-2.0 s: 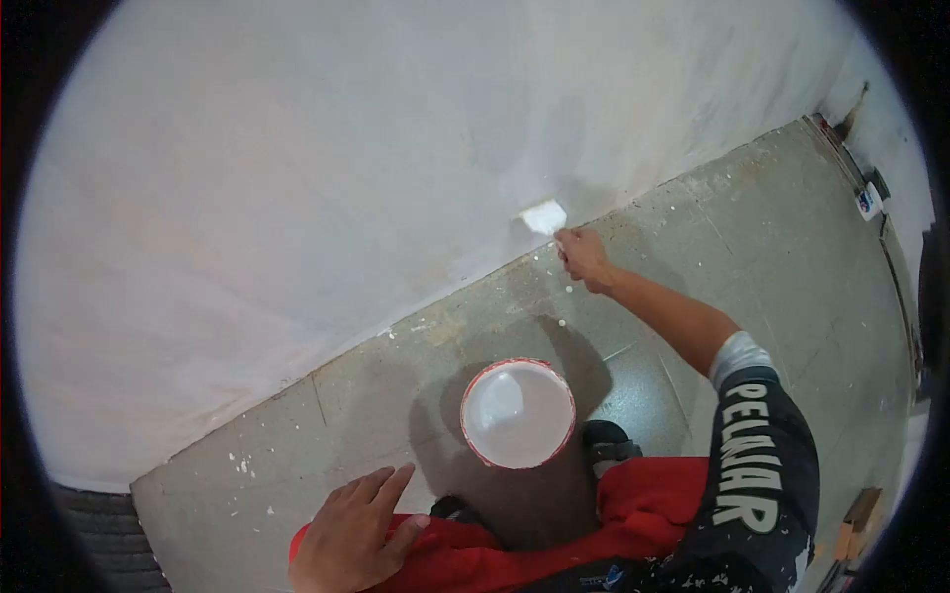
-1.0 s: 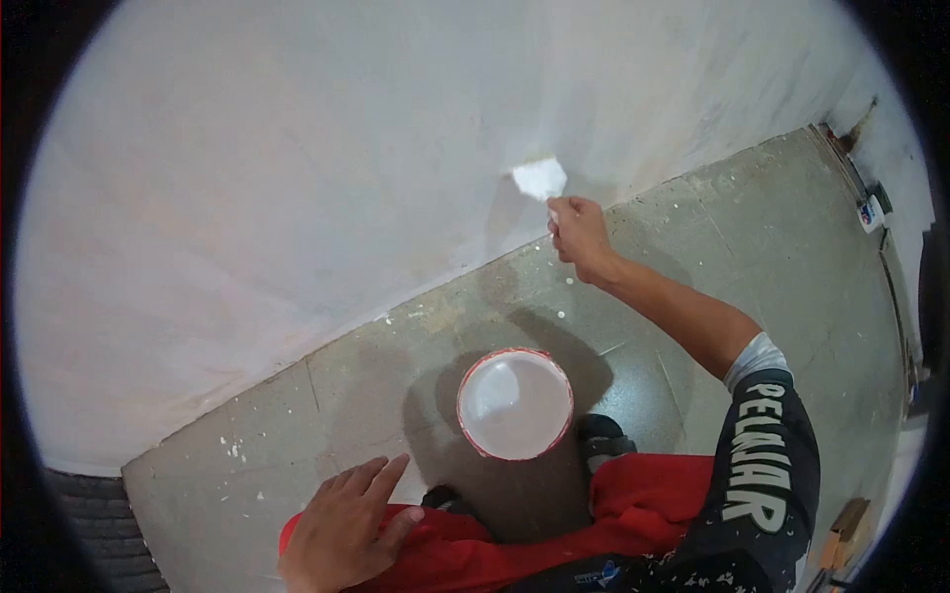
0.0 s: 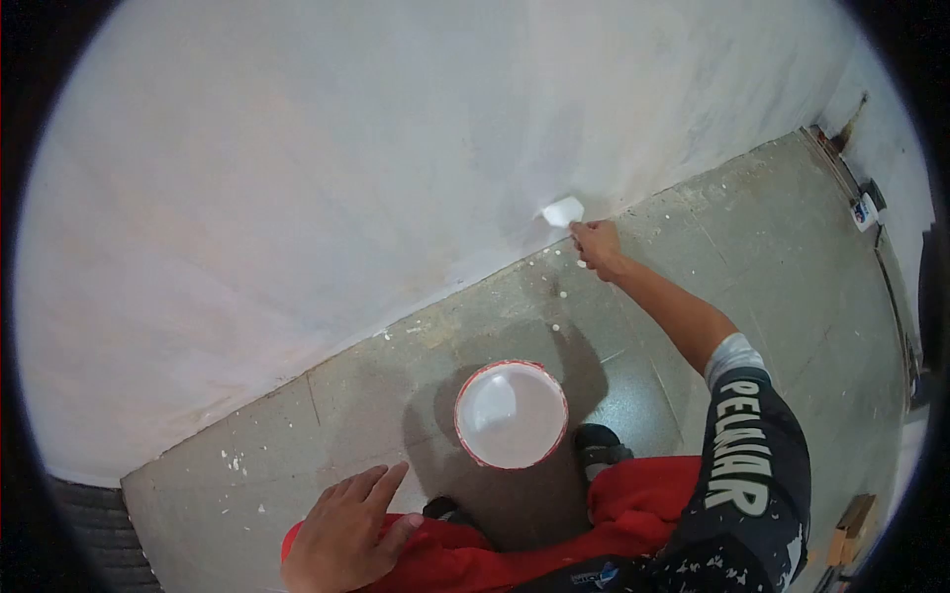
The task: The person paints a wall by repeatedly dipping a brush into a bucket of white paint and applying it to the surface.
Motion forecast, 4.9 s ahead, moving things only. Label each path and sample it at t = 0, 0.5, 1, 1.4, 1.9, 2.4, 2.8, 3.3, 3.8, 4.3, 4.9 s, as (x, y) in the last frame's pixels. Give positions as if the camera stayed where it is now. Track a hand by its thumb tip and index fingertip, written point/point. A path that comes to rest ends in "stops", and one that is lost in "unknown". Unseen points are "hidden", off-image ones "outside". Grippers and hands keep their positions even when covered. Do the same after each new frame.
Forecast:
white paintbrush: (564, 213) (559, 227) (545, 265) (518, 395) (501, 408) (494, 392) (488, 396) (504, 407) (524, 392) (475, 418) (476, 424)
red-rimmed paint bucket: (511, 414) (511, 414) (511, 414) (511, 414) (511, 414) (511, 414) (511, 414) (511, 414) (512, 414) (469, 439) (461, 440)
right hand: (573, 220)/(577, 236) (567, 239)/(569, 253) (567, 265)/(586, 276) (547, 380)/(554, 369) (526, 413)/(526, 411) (515, 415)/(513, 410) (511, 405)/(506, 398) (530, 403)/(537, 391) (553, 386)/(559, 382) (507, 411)/(513, 403) (501, 409)/(518, 414)

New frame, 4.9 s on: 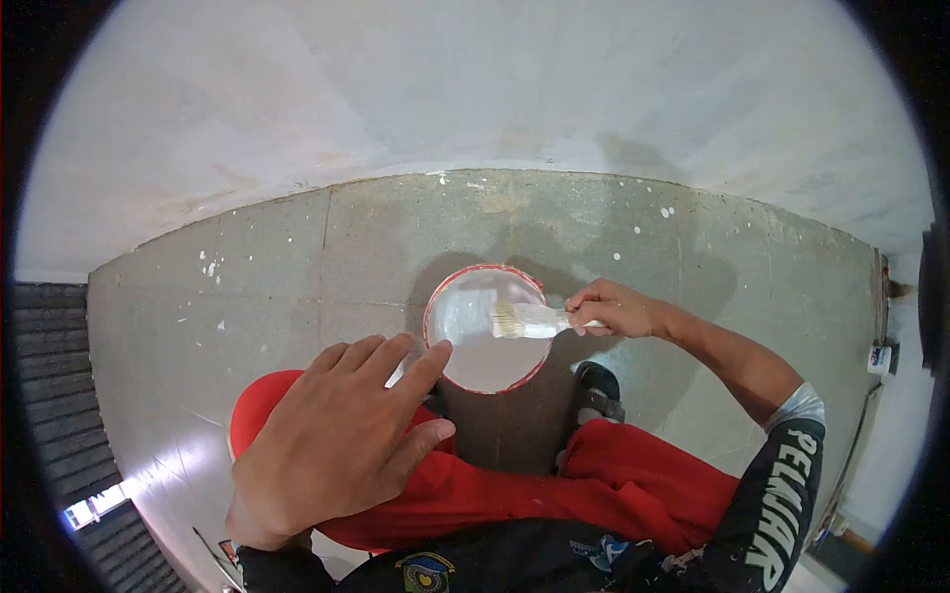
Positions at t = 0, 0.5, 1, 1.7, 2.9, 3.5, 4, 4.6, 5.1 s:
white paintbrush: (536, 320) (541, 314) (541, 304) (549, 307) (546, 290) (604, 182) (539, 187) (532, 180) (540, 179)
left hand: (445, 426)/(442, 346) (443, 422)/(443, 343) (447, 426)/(442, 346) (459, 413)/(458, 338) (451, 413)/(448, 331) (449, 407)/(450, 329) (432, 423)/(426, 337) (412, 429)/(403, 346) (416, 424)/(412, 341)
right hand: (574, 317)/(585, 330) (580, 305)/(592, 329) (580, 300)/(590, 328) (586, 304)/(597, 334) (582, 302)/(600, 313) (605, 212)/(608, 224) (539, 207)/(537, 220) (531, 203)/(527, 215) (544, 201)/(541, 211)

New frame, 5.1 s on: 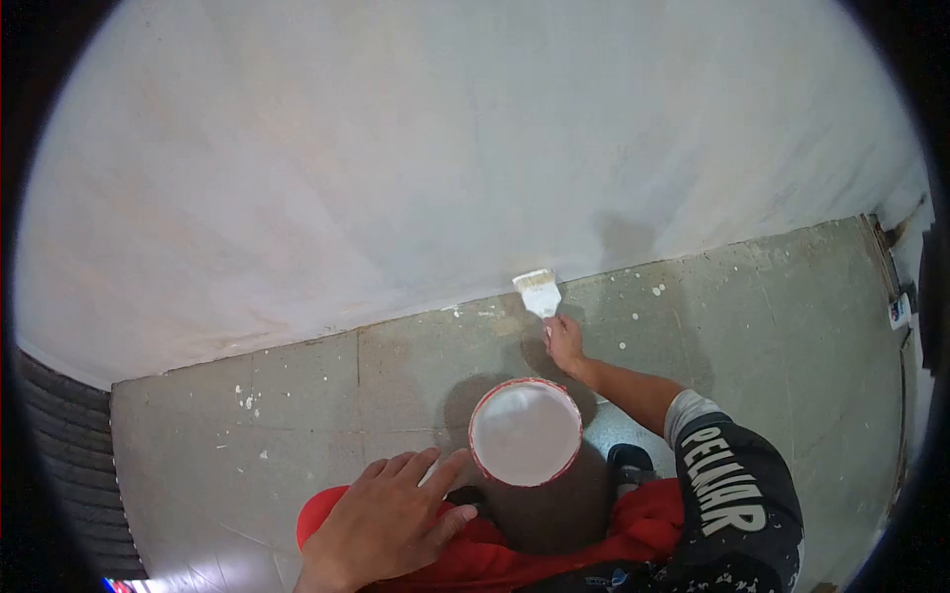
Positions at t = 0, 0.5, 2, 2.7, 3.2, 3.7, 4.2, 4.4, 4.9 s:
white paintbrush: (540, 296) (550, 299) (542, 305) (542, 290) (546, 269) (549, 298) (567, 227) (552, 269) (547, 219)
right hand: (547, 316)/(547, 325) (559, 315)/(559, 325) (553, 317)/(554, 329) (552, 308)/(555, 321) (547, 290)/(546, 302) (550, 308)/(550, 320) (571, 253)/(572, 270) (559, 284)/(557, 300) (547, 245)/(548, 266)

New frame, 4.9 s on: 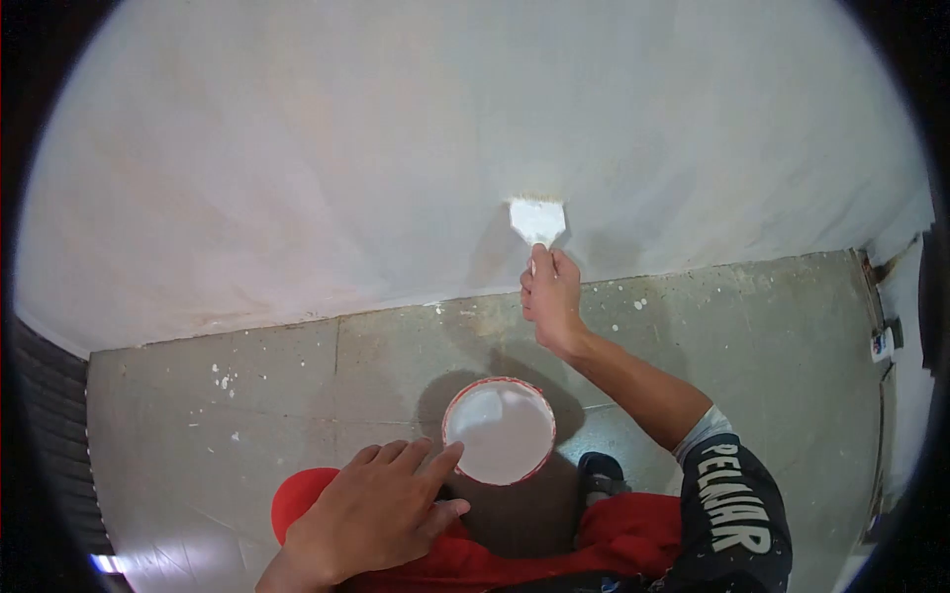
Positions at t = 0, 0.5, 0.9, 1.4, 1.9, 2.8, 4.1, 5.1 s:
white paintbrush: (537, 222) (518, 291) (553, 142) (531, 281) (517, 314) (530, 316) (511, 361) (405, 375)
red-rimmed paint bucket: (499, 431) (499, 431) (499, 431) (499, 431) (499, 431) (499, 431) (464, 441) (423, 453)
left hand: (467, 507)/(456, 450) (460, 507)/(446, 450) (464, 511)/(453, 453) (487, 512)/(471, 455) (456, 567)/(415, 528) (458, 529)/(415, 497) (310, 501)/(300, 449) (297, 535)/(321, 495)
right hand: (536, 247)/(534, 268) (525, 299)/(524, 313) (568, 173)/(574, 196) (536, 298)/(538, 310) (516, 323)/(517, 336) (531, 324)/(527, 341) (524, 372)/(511, 396) (424, 386)/(434, 406)

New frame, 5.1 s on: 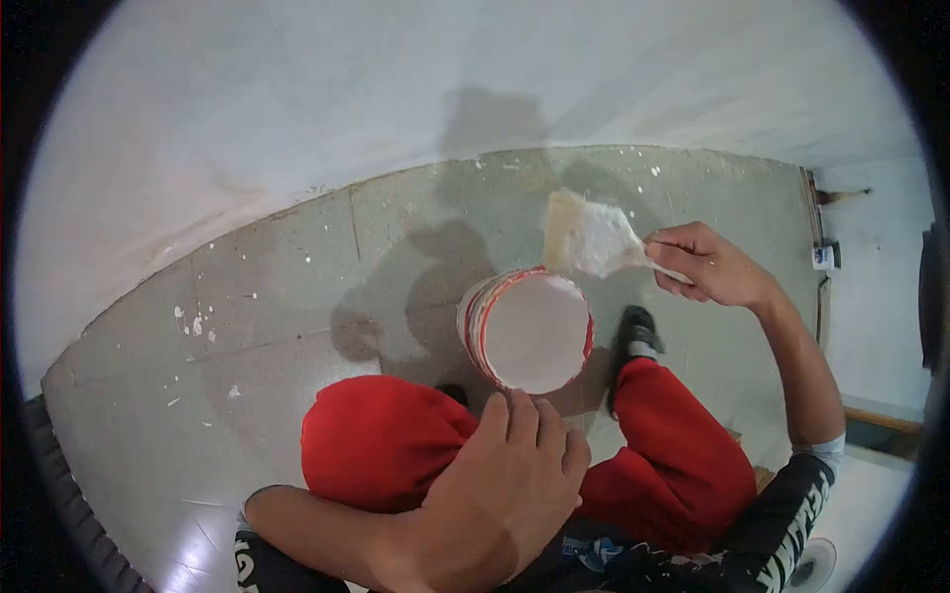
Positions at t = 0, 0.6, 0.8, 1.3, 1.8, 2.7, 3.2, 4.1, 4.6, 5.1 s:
white paintbrush: (601, 240) (524, 328) (508, 314) (511, 316) (582, 304) (594, 164) (557, 159) (550, 165) (633, 94) (589, 123)
left hand: (579, 498)/(578, 428) (575, 483)/(550, 421) (585, 476)/(558, 415) (604, 472)/(575, 409) (588, 443)/(560, 383) (620, 401)/(600, 339) unknown
right hand: (653, 252)/(651, 272) (549, 345)/(544, 337) (539, 332)/(523, 317) (542, 328)/(533, 319) (626, 301)/(622, 316) (614, 190)/(612, 208) (564, 176)/(563, 188) (555, 182)/(554, 193) (639, 125)/(628, 140) (595, 137)/(595, 153)

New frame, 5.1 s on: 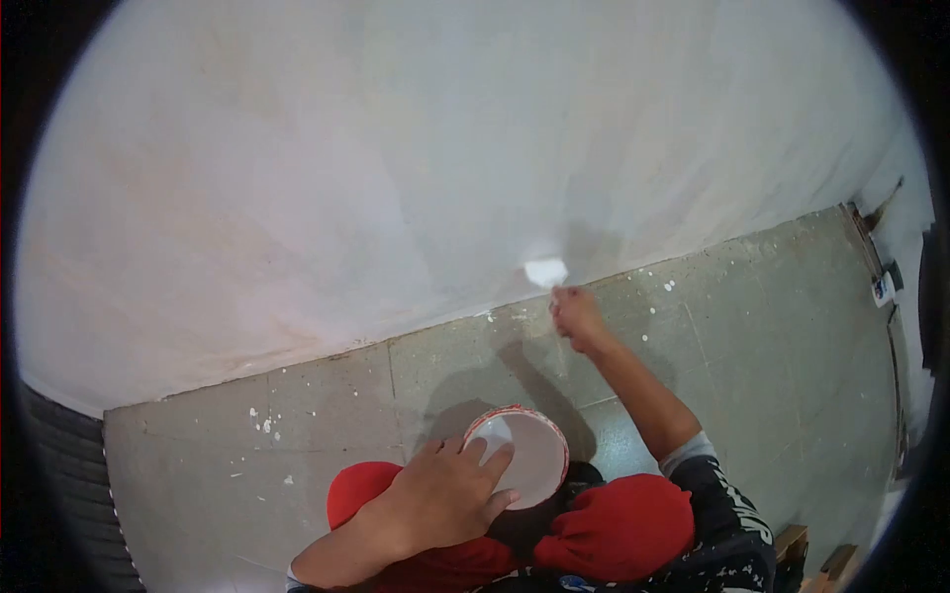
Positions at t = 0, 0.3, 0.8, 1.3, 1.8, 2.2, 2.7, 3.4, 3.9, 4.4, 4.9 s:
white paintbrush: (546, 273) (586, 138) (554, 268) (540, 202) (555, 172) (558, 133) (566, 195) (568, 25) (491, 293) (504, 450) (498, 459)
left hand: (508, 491)/(503, 449) (508, 504)/(506, 457) (508, 514)/(504, 468) (502, 505)/(498, 459) (501, 510)/(494, 462) (498, 503)/(492, 456) (432, 402)/(418, 396) (420, 437)/(422, 425) (417, 435)/(419, 435) (416, 433)/(415, 423) (413, 427)/(415, 420)
right hand: (555, 284)/(556, 299) (608, 172)/(607, 195) (561, 282)/(565, 295) (549, 237)/(548, 245) (576, 199)/(579, 217) (568, 171)/(568, 185) (591, 209)/(596, 229) (605, 55)/(602, 85) (519, 292)/(531, 301) (546, 446)/(525, 435) (522, 468)/(509, 463)

